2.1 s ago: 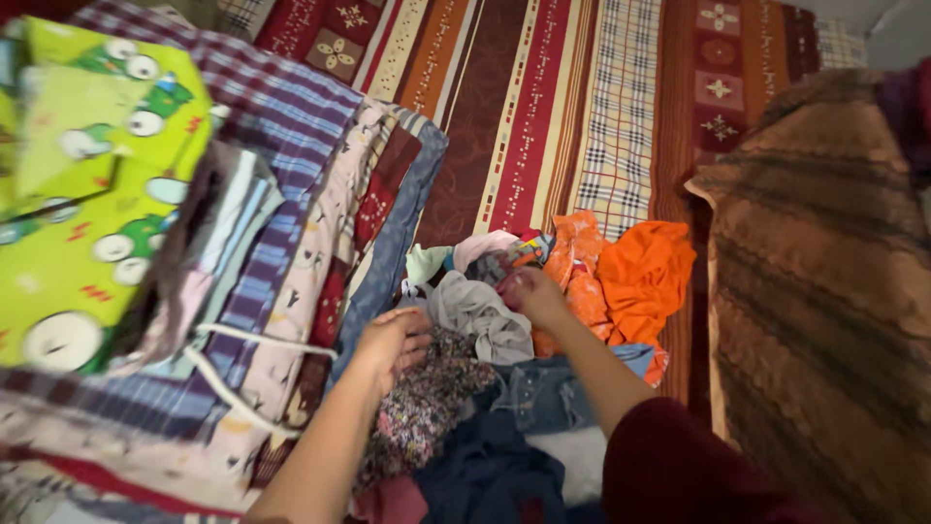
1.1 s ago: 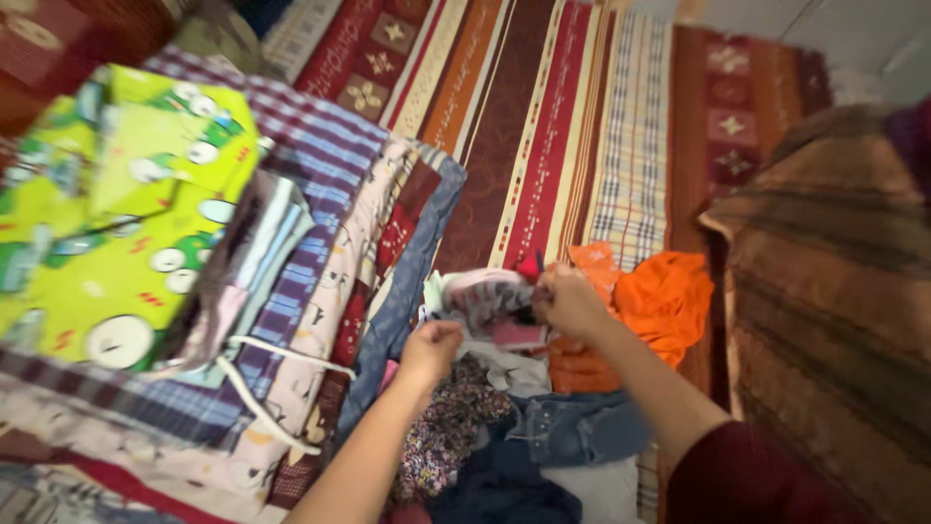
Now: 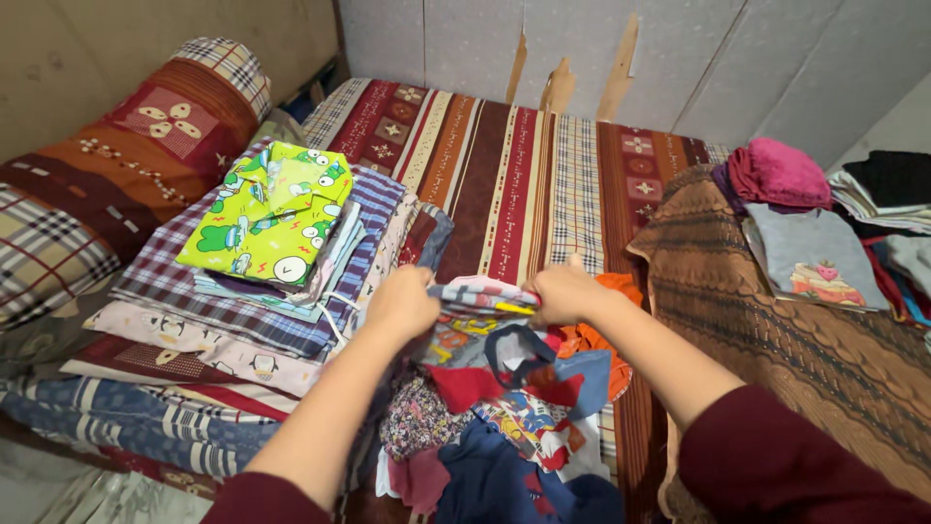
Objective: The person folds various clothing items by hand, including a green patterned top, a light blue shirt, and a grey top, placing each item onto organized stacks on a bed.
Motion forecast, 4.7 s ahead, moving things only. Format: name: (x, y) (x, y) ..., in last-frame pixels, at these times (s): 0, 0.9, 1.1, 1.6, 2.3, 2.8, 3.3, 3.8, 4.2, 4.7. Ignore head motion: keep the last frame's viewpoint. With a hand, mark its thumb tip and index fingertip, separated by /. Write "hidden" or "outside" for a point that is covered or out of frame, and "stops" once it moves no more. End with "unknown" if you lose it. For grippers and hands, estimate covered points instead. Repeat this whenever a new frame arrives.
grey striped tiger shirt with red sleeves: (487, 338) (520, 366) (603, 410) (676, 521) outside outside outside outside outside (891, 420)
left hand: (431, 296)/(429, 293) (449, 325)/(446, 319) (572, 367)/(549, 345) (687, 452)/(696, 436) (568, 516)/outside (655, 504)/(654, 490) (848, 418)/(847, 381) (882, 288)/(885, 279) (865, 318)/(870, 318) (808, 441)/(790, 444)
right hand: (536, 331)/(532, 310) (650, 330)/(641, 329) (681, 358)/(669, 339) (698, 422)/(687, 432) (835, 472)/(799, 466) outside outside outside outside outside

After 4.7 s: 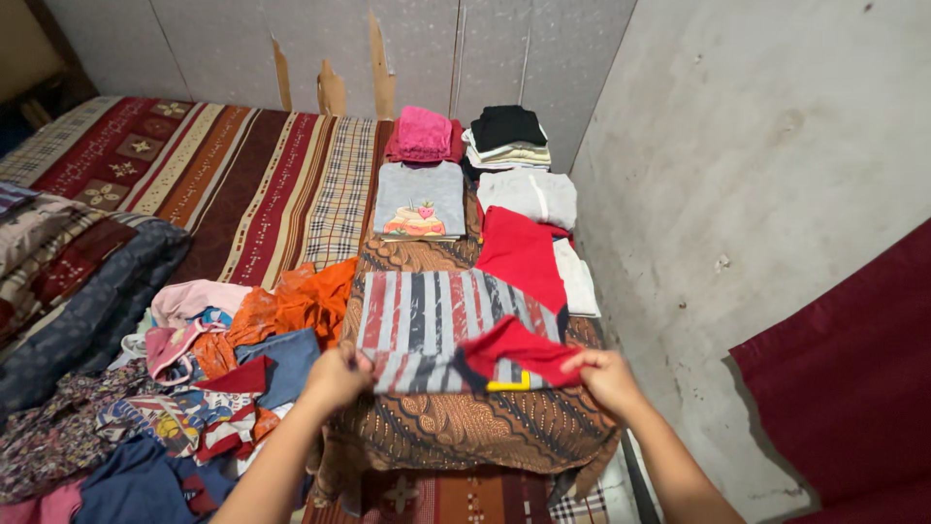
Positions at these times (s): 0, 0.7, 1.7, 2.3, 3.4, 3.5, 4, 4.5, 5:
grey striped tiger shirt with red sleeves: (463, 326) (459, 331) (465, 326) (457, 332) (467, 328) (465, 318) (488, 337) (464, 334) (465, 332)
left hand: (372, 356)/(366, 363) (388, 380)/(386, 370) (368, 353)/(359, 345) (483, 335)/(485, 325) (568, 268)/(563, 268) (572, 250)/(564, 251) (537, 256)/(554, 241) (427, 382)/(437, 378) (445, 345)/(428, 328)
right hand: (583, 373)/(565, 365) (510, 340)/(503, 335) (574, 338)/(589, 346) (571, 348)/(580, 359) (598, 363)/(605, 373) (598, 365)/(605, 375) (576, 379)/(595, 364) (580, 378)/(571, 372) (578, 380)/(569, 372)

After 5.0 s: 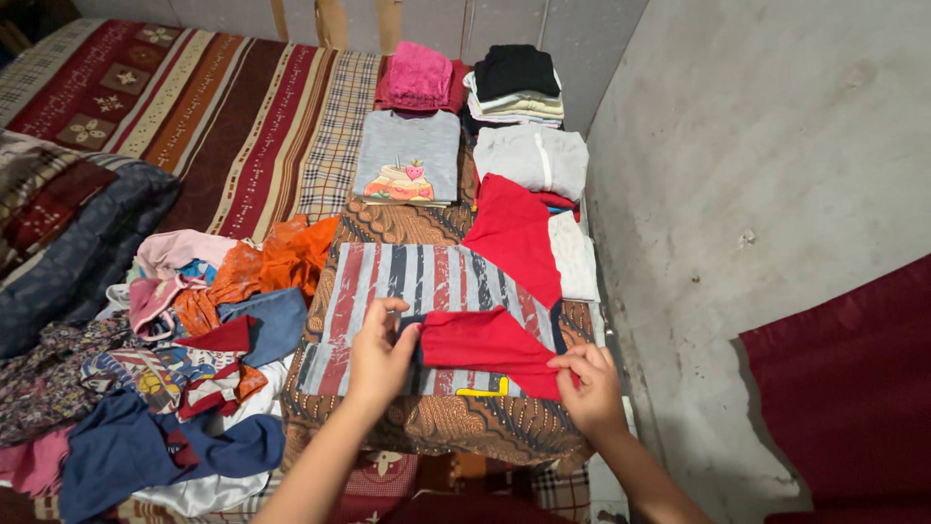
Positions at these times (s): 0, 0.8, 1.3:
left hand: (419, 327)/(403, 307) (394, 347)/(397, 318) (411, 265)/(412, 258)
right hand: (562, 372)/(553, 363) (481, 368)/(504, 318) (536, 257)/(565, 247)

